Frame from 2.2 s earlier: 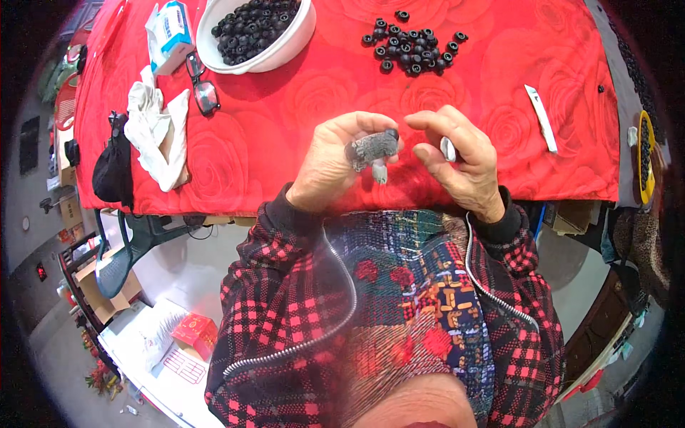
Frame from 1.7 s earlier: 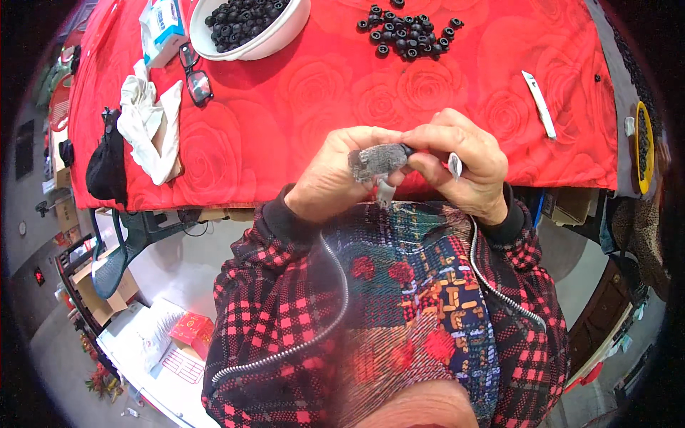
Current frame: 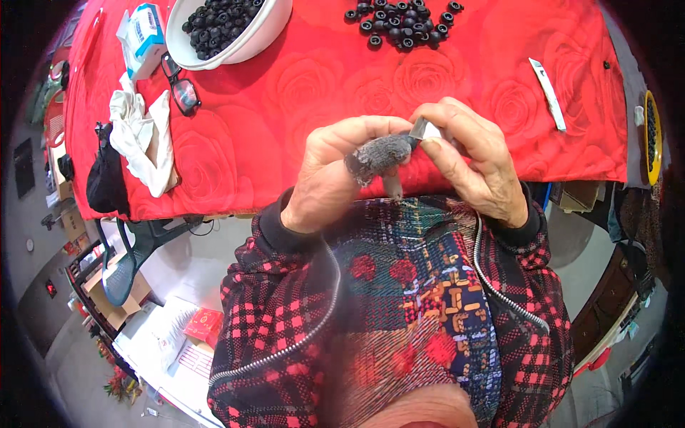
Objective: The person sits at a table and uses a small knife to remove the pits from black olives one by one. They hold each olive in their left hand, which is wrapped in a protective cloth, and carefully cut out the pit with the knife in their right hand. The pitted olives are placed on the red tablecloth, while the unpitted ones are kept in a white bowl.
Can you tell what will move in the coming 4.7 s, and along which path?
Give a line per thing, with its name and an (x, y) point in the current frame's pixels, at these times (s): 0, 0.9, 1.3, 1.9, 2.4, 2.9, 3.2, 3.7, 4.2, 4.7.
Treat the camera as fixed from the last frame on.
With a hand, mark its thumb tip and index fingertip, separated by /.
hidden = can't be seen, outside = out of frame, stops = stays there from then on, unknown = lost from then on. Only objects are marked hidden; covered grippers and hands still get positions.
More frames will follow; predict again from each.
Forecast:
small knife with white-wrapped handle: (426, 131) (426, 127) (426, 126) (422, 126) (436, 126) (432, 156) (420, 127) (419, 124) (419, 126) (409, 179)
black olive: (412, 141) (412, 135) (412, 136) (409, 134) (400, 120) (396, 136) (403, 143) (404, 139) (405, 138) (378, 107)
left hand: (390, 145)/(408, 127) (388, 139)/(407, 122) (388, 139)/(409, 125) (390, 138)/(408, 126) (374, 118)/(398, 109) (376, 147)/(398, 121) (380, 161)/(402, 128) (380, 144)/(401, 123) (377, 126)/(404, 127) (345, 107)/(388, 100)
right hand: (428, 145)/(420, 118) (426, 139)/(419, 116) (427, 137)/(420, 115) (425, 138)/(419, 117) (429, 141)/(422, 110) (428, 160)/(421, 126) (425, 142)/(416, 109) (424, 142)/(415, 112) (423, 142)/(416, 113) (418, 178)/(413, 159)

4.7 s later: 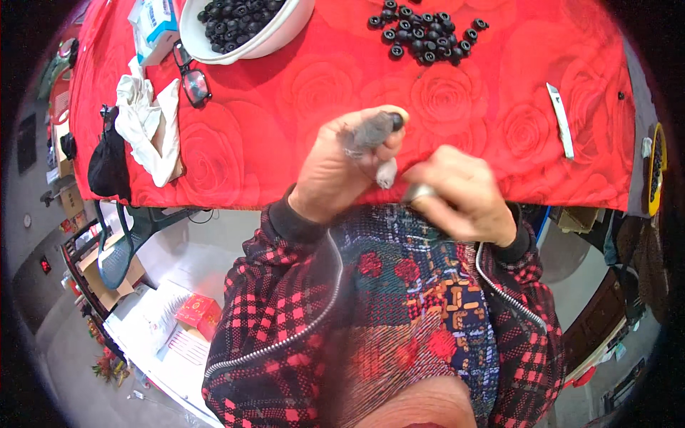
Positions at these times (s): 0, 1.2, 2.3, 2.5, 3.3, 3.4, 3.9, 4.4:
small knife with white-wrapped handle: (417, 193) (448, 218) (432, 147) (432, 144) (447, 127) (433, 127) (425, 137) (429, 126)
black olive: (396, 121) (420, 168) (415, 157) (415, 154) (406, 136) (407, 138) (412, 144) (414, 139)
left hand: (363, 118)/(405, 113) (407, 181)/(421, 158) (391, 162)/(413, 144) (390, 159)/(414, 143) (385, 142)/(403, 125) (388, 144)/(408, 128) (388, 149)/(408, 133) (391, 144)/(412, 129)
right hand: (427, 192)/(424, 174) (423, 190)/(422, 164) (437, 158)/(428, 135) (437, 156)/(428, 134) (445, 138)/(440, 119) (437, 137)/(432, 118) (434, 145)/(424, 128) (434, 136)/(425, 119)

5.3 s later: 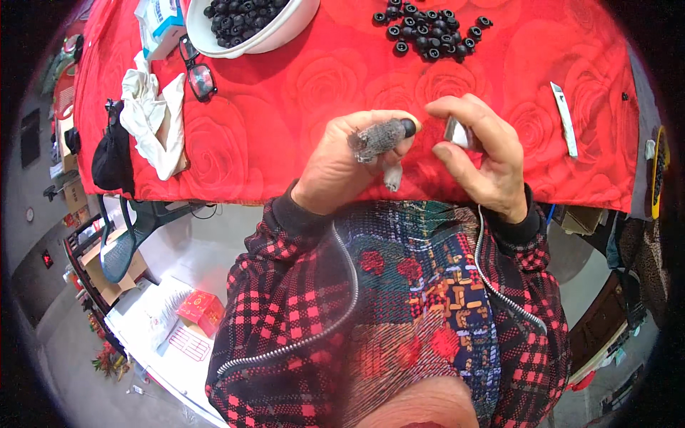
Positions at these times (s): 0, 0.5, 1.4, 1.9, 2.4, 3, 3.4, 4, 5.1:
small knife with white-wrapped handle: (456, 133) (428, 150) (444, 121) (443, 122) (456, 131) (465, 153) (479, 193) (467, 116) (451, 115)
black olive: (400, 48) (400, 48) (400, 48) (417, 45) (431, 115) (436, 132) (449, 141) (442, 122) (444, 124)
left hand: (384, 123)/(412, 122) (391, 125)/(415, 120) (396, 55)/(397, 39) (410, 55)/(415, 36) (412, 112)/(429, 118) (412, 114)/(433, 117) (435, 148)/(450, 139) (419, 126)/(439, 106) (413, 125)/(437, 112)
right hand: (438, 149)/(436, 111) (425, 154)/(415, 106) (442, 127)/(442, 104) (442, 128)/(441, 105) (434, 132)/(431, 102) (436, 140)/(435, 119) (441, 155)/(455, 127) (471, 124)/(466, 107) (458, 122)/(454, 106)

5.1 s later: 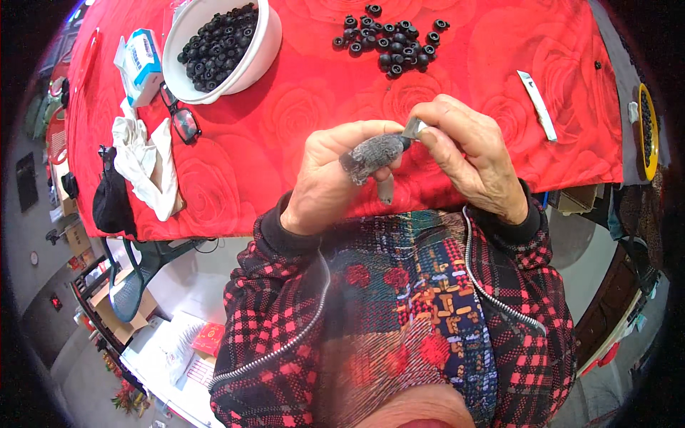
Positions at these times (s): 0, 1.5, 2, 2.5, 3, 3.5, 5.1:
small knife with white-wrapped handle: (415, 128) (402, 175) (414, 104) (434, 115) (433, 101) (431, 102) (450, 171)
black olive: (405, 141) (375, 108) (395, 121) (296, 85) hidden hidden hidden
black olive: (338, 43) (338, 43) (338, 43) (338, 43) (338, 43) hidden (414, 152)
left hand: (379, 146)/(402, 128) (352, 111)/(375, 102) (383, 139)/(398, 110) (280, 97)/(283, 67) (328, 55)/(330, 40) (346, 48)/(344, 31) (405, 173)/(417, 156)
right hand: (423, 135)/(417, 119) (412, 184)/(392, 136) (416, 118)/(409, 90) (436, 127)/(424, 105) (432, 110)/(429, 95) (429, 114)/(427, 98) (409, 174)/(402, 132)

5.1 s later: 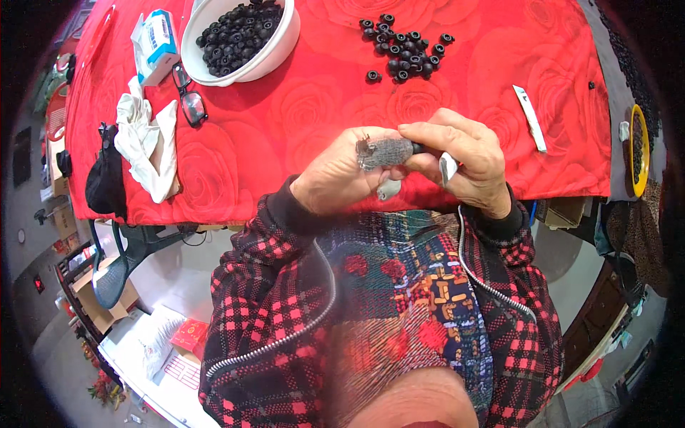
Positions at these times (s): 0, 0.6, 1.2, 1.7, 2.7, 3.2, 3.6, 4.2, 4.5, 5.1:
small knife with white-wrapped handle: (447, 167) (455, 177) (465, 141) (433, 123) (432, 128) (426, 127) (459, 124) (443, 176) (439, 183) (427, 119)
black olive: (415, 147) (421, 139) (418, 131) (422, 134) (422, 137) (416, 135) (402, 116) (413, 160) (415, 133) (413, 128)
left hand: (404, 169)/(416, 154) (408, 159)/(422, 143) (397, 142)/(415, 122) (397, 146)/(417, 122) (395, 138)/(417, 130) (392, 131)/(410, 122) (390, 130)/(396, 108) (395, 162)/(411, 158) (400, 147)/(415, 130) (388, 132)/(409, 117)
right hand: (408, 169)/(406, 128) (411, 158)/(420, 125) (445, 157)/(446, 118) (436, 129)/(430, 117) (436, 134)/(431, 124) (429, 144)/(426, 134) (424, 141)/(427, 116) (417, 166)/(414, 140) (422, 156)/(426, 120) (433, 124)/(425, 112)

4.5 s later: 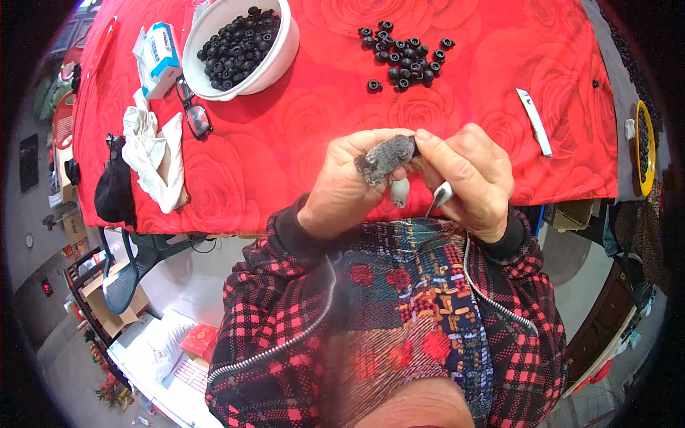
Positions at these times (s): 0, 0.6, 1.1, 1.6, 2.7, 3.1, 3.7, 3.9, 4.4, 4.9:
small knife with white-wrapped handle: (440, 196) (427, 130) (424, 130) (425, 130) (423, 129) (422, 131) (421, 164) (431, 119) (417, 124) (416, 124)
black olive: (414, 147) (411, 143) (411, 143) (411, 142) (410, 141) (409, 142) (401, 129) (405, 133) stops
left hand: (401, 159)/(416, 141) (388, 146)/(410, 129) (387, 144)/(408, 130) (385, 141)/(409, 129) (388, 139)/(408, 130) (389, 140)/(410, 133) (384, 128)/(402, 126) stops
right hand: (423, 167)/(425, 133) (433, 135)/(425, 123) (431, 135)/(423, 125) (430, 136)/(422, 127) (428, 134)/(422, 127) (427, 136)/(422, 127) (429, 162)/(424, 155) (436, 123)/(431, 117) (423, 127)/(421, 120) (421, 126)/(419, 120)

